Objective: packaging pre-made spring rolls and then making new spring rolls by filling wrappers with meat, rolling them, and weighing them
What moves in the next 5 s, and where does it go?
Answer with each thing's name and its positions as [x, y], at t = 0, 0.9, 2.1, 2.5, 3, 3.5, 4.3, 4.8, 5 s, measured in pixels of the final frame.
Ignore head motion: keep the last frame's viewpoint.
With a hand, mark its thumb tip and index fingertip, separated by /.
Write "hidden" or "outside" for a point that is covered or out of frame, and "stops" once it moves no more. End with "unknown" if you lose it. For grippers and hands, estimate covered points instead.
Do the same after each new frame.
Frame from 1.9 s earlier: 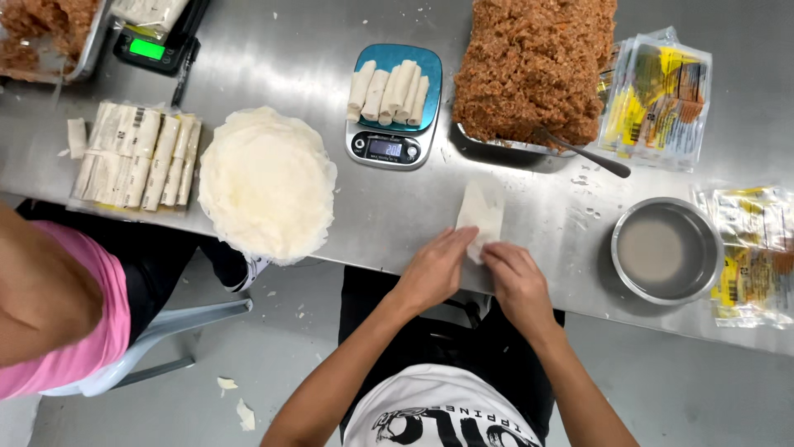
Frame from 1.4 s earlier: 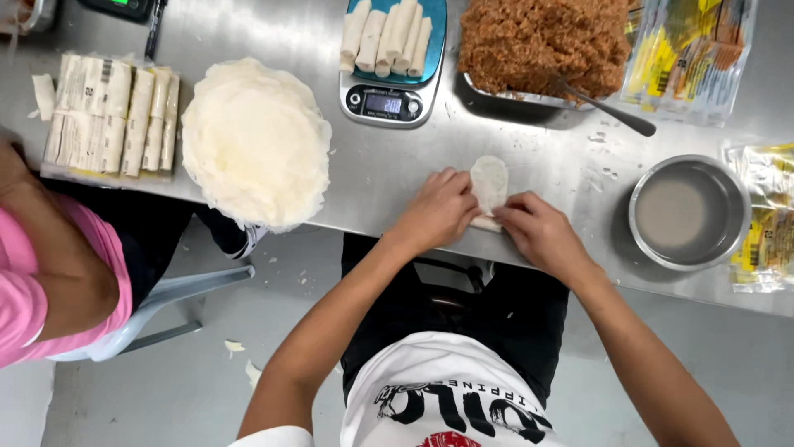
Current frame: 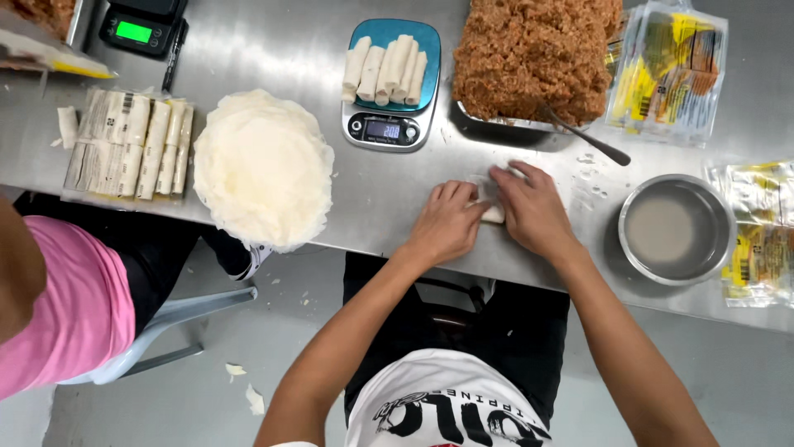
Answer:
thin round spring roll wrapper: hidden hidden hidden hidden [262, 166] [265, 162] [233, 146] [519, 189] [549, 194]
left hand: [478, 216]/[484, 207] [476, 181]/[486, 165] [305, 193]/[301, 190] [304, 201]/[305, 194] [284, 191]/[283, 182] [280, 213]/[283, 189] [166, 98]/[185, 103] [441, 181]/[442, 177] [485, 231]/[495, 179]
right hand: [489, 200]/[487, 174] [491, 179]/[487, 165] [476, 192]/[469, 184] [474, 192]/[467, 185] [472, 191]/[464, 185] [324, 226]/[317, 217] [323, 252]/[308, 220] [545, 181]/[547, 173] [548, 221]/[542, 211]

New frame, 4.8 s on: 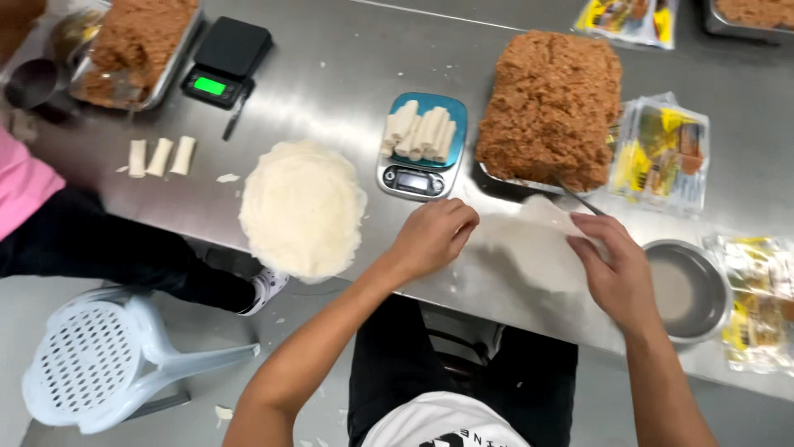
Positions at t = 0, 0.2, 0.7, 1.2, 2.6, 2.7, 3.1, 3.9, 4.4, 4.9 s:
thin round spring roll wrapper: [536, 242] [563, 248] [549, 244] [506, 247] stops
metal fork: [581, 201] [581, 201] [581, 201] [629, 177] [608, 202] [589, 201] [591, 129] [626, 188] [626, 126] hidden
left hand: [468, 229]/[469, 226] [506, 276]/[516, 231] [484, 246]/[501, 242] [493, 290]/[513, 297] [504, 287]/[512, 294] [503, 287]/[511, 294] [504, 287]/[513, 294] [506, 290]/[514, 295] [510, 298]/[516, 295] [471, 261]/[462, 229]
right hand: [560, 236]/[562, 229] [562, 272]/[557, 262] [606, 289]/[584, 277] [674, 215]/[656, 188] [619, 224]/[614, 213] [588, 221]/[586, 210] [595, 184]/[593, 151] [661, 174]/[656, 179] [631, 138]/[625, 130] [514, 269]/[512, 251]

